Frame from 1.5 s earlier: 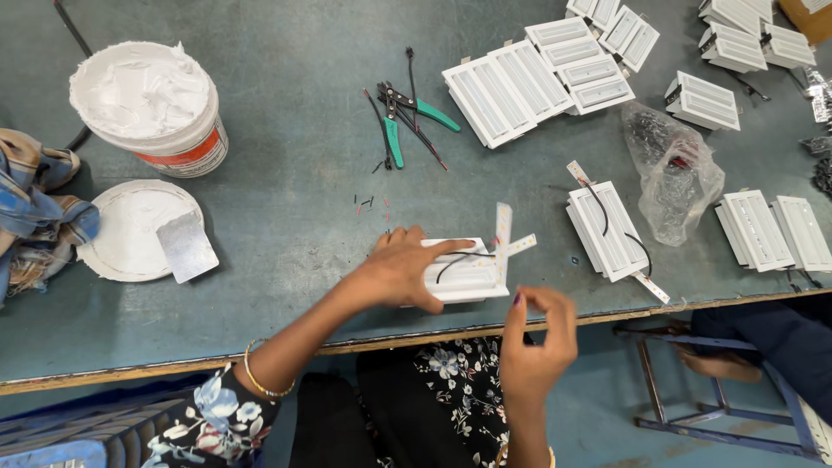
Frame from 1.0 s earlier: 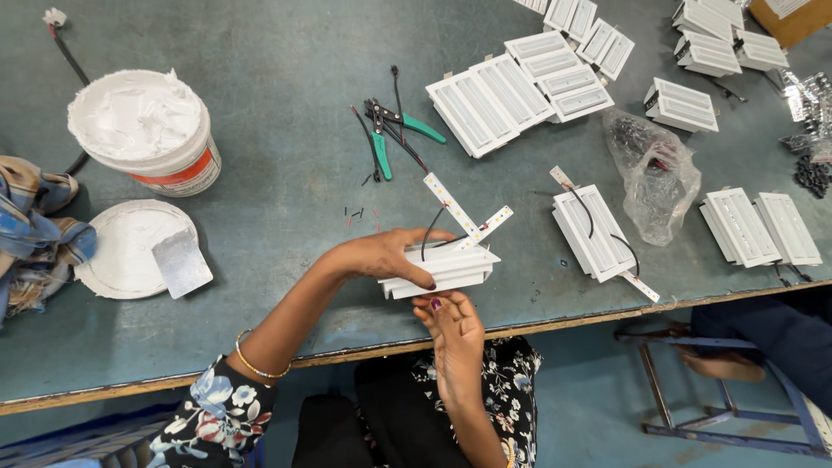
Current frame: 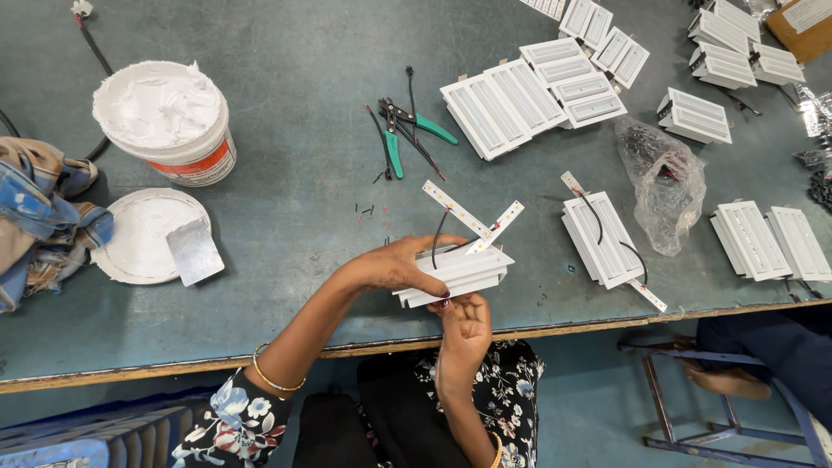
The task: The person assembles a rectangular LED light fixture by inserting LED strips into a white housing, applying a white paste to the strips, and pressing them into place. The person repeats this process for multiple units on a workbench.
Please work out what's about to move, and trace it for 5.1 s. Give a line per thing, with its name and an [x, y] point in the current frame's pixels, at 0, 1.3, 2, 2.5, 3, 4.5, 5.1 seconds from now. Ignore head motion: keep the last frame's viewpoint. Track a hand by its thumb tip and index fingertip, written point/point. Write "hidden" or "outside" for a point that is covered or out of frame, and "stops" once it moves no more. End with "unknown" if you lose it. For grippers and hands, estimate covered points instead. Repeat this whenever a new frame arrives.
white light fixture housing: [455, 276] [463, 312] [455, 312] [458, 303] [458, 307] [442, 315] [443, 313]
white wired LED strip: [455, 209] [474, 303] [470, 311] [464, 312] [458, 311] [434, 337] [440, 329]
white wired LED strip: [497, 227] [526, 284] [529, 297] [547, 302] [531, 299] [528, 306] [528, 307]
left hand: [442, 296]/[465, 246] [431, 355]/[467, 293] [433, 360]/[474, 290] [459, 341]/[456, 305] [449, 324]/[450, 310] [420, 353]/[425, 333] [421, 365]/[414, 270]
right hand: [448, 304]/[453, 294] [439, 363]/[436, 358] [486, 323]/[474, 314] [484, 315]/[471, 314] [461, 366]/[486, 303] [484, 345]/[477, 331] [483, 342]/[480, 330]

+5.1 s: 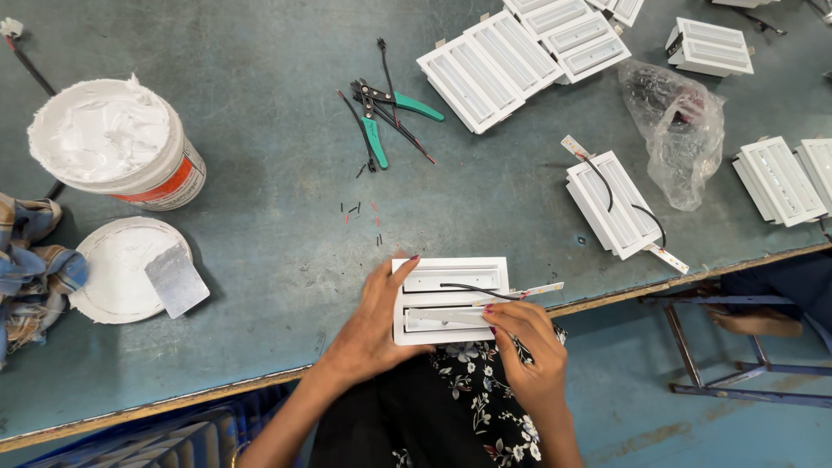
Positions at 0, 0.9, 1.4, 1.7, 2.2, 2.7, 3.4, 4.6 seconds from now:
white light fixture housing: [451, 299] [451, 279] [447, 291] [451, 290] [469, 264] [476, 257] [476, 253] [463, 259]
white wired LED strip: [450, 317] [455, 297] [439, 309] [444, 312] [475, 283] [478, 276] [484, 270] [473, 274]
white wired LED strip: [538, 290] [541, 276] [535, 295] [535, 287] [539, 238] stops
flat metal scraper: [177, 281] [177, 281] [177, 281] [177, 281] [177, 281] [202, 268] [183, 278] [110, 87]
left hand: [435, 354]/[416, 259] [434, 320]/[426, 271] [419, 318]/[426, 299] [423, 322]/[426, 304] [449, 301]/[441, 280] [454, 287]/[448, 272] stops
right hand: [496, 326]/[491, 314] [504, 298]/[493, 287] [479, 324]/[478, 302] [466, 340]/[478, 298] [435, 272]/[434, 238] [233, 287]/[256, 247] [254, 268]/[237, 256] [143, 82]/[136, 58]

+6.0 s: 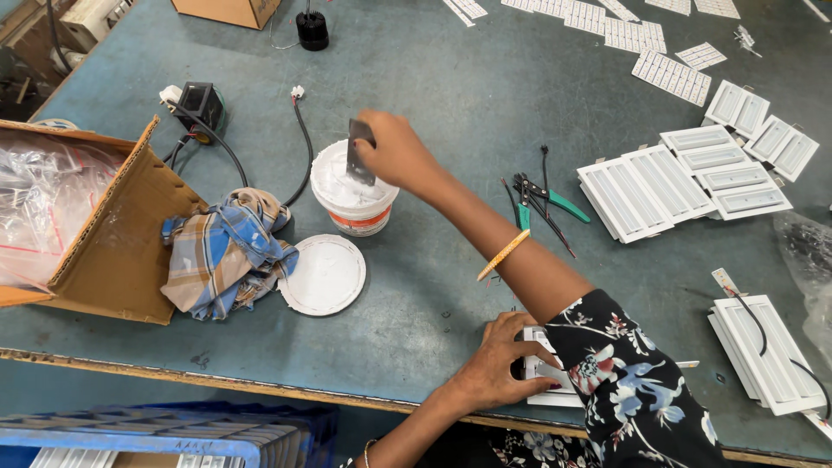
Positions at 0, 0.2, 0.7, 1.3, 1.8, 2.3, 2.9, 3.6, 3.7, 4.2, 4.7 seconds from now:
white light fixture housing: [549, 368] [546, 366] [560, 362] [545, 356] [542, 354] [567, 356] [561, 373] [555, 378] stops
white wired LED strip: [554, 374] [551, 372] [565, 373] [547, 365] [544, 362] [566, 376] [563, 398] [548, 411] stops
flat metal scraper: [360, 152] [360, 161] [383, 160] [370, 169] [365, 162] [450, 207] [638, 439] [592, 431] [590, 430] [587, 431] [588, 441]
left hand: [552, 390]/[551, 371] [552, 387]/[549, 368] [549, 382]/[547, 365] [541, 374]/[537, 355] [537, 373]/[533, 355] [534, 380]/[533, 362] [535, 413]/[535, 394] [532, 433]/[529, 411] stops
right hand: [357, 143]/[360, 133] [361, 153]/[353, 136] [380, 153]/[376, 136] [373, 165]/[356, 141] [367, 164]/[358, 149] [456, 194]/[459, 180] outside/[652, 452] outside/[588, 440] outside/[585, 441] outside/[581, 442] outside/[585, 455]

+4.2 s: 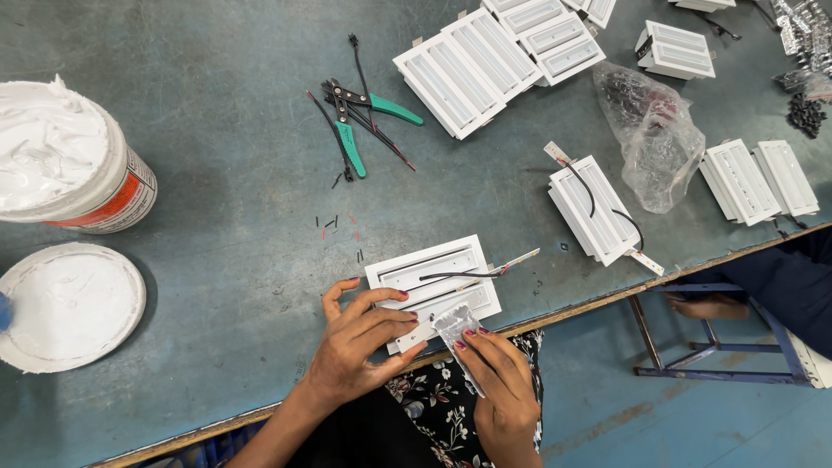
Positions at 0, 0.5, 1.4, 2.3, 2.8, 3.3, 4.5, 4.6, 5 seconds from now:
white wired LED strip: [432, 325] [435, 325] [441, 324] [437, 325] [436, 323] [439, 323] [449, 325] stops
flat metal scraper: [463, 335] [466, 343] [475, 342] [486, 336] [482, 332] [462, 338] [451, 350] [452, 348] [459, 352]
left hand: [421, 353]/[413, 333] [424, 353]/[415, 333] [426, 352]/[418, 335] [424, 351]/[416, 334] [422, 350]/[412, 335] [427, 353]/[413, 331] [441, 364]/[422, 333] stops
right hand: [488, 374]/[463, 342] [494, 380]/[469, 351] [508, 379]/[478, 345] [517, 368]/[490, 338] [516, 373]/[487, 333] [496, 370]/[471, 343] [486, 384]/[457, 356] [487, 383]/[461, 356] [496, 387]/[468, 358]

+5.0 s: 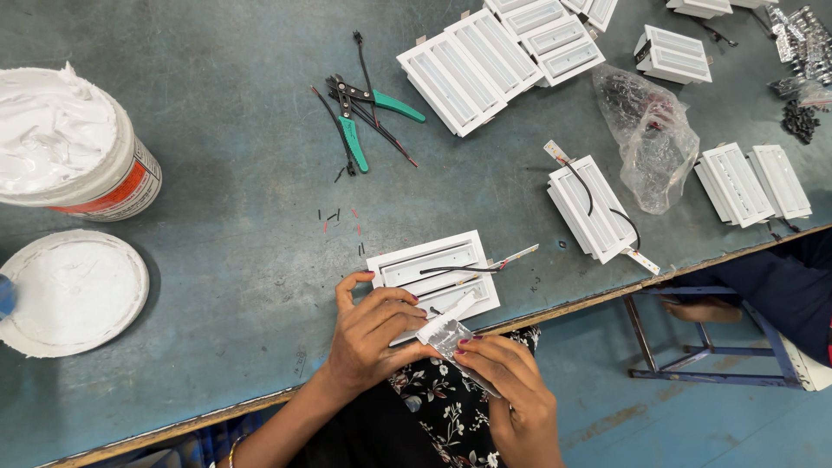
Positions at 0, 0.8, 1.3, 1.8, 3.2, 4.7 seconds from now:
flat metal scraper: [456, 347] [453, 336] [464, 325] [475, 333] [471, 310] [489, 310]
right hand: [493, 382]/[465, 353] [501, 376]/[463, 342] [503, 354]/[475, 329] [517, 363]/[487, 338] [515, 331]/[485, 312] [532, 335]/[500, 314]

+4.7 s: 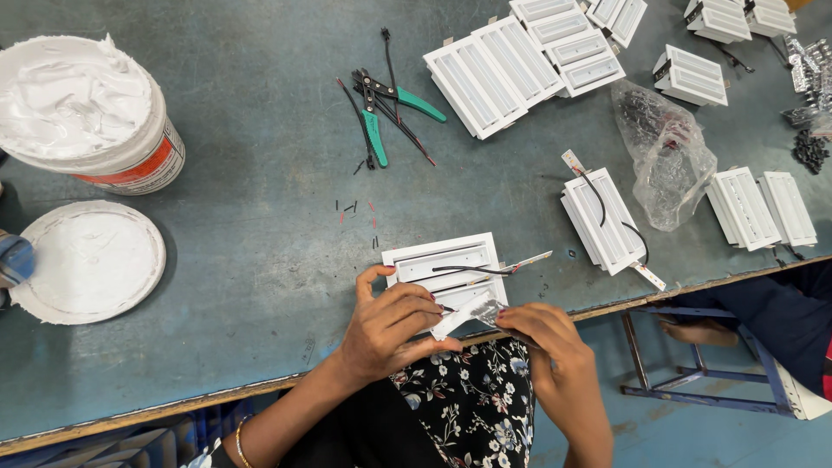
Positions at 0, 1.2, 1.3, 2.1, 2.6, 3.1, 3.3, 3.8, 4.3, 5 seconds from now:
white light fixture housing: [445, 285] [443, 285] [442, 286] [444, 284] [443, 282] [444, 281] [445, 282] [453, 271] [458, 251] [454, 245]
white wired LED strip: [460, 316] [455, 320] [454, 320] [457, 320] [459, 313] [460, 312] [460, 314] [465, 299] [469, 275] [467, 267]
flat metal scraper: [494, 313] [491, 310] [492, 314] [474, 340] [459, 337] [457, 333] [466, 340] [283, 323] [187, 262] [207, 263]
left hand: [457, 355]/[439, 325] [450, 358]/[432, 332] [448, 358]/[430, 334] [451, 362]/[430, 334] [449, 359]/[431, 329] [448, 355]/[430, 326] [448, 352]/[432, 323] [453, 334]/[440, 304] [458, 294]/[444, 278] [457, 289]/[438, 272]
right hand: [535, 342]/[506, 319] [527, 333]/[505, 313] [530, 341]/[506, 320] [515, 381]/[484, 346] [506, 373]/[475, 345] [507, 374]/[472, 340] [512, 373]/[481, 345] [349, 357]/[304, 324] [233, 278]/[174, 263] [263, 279]/[204, 250]

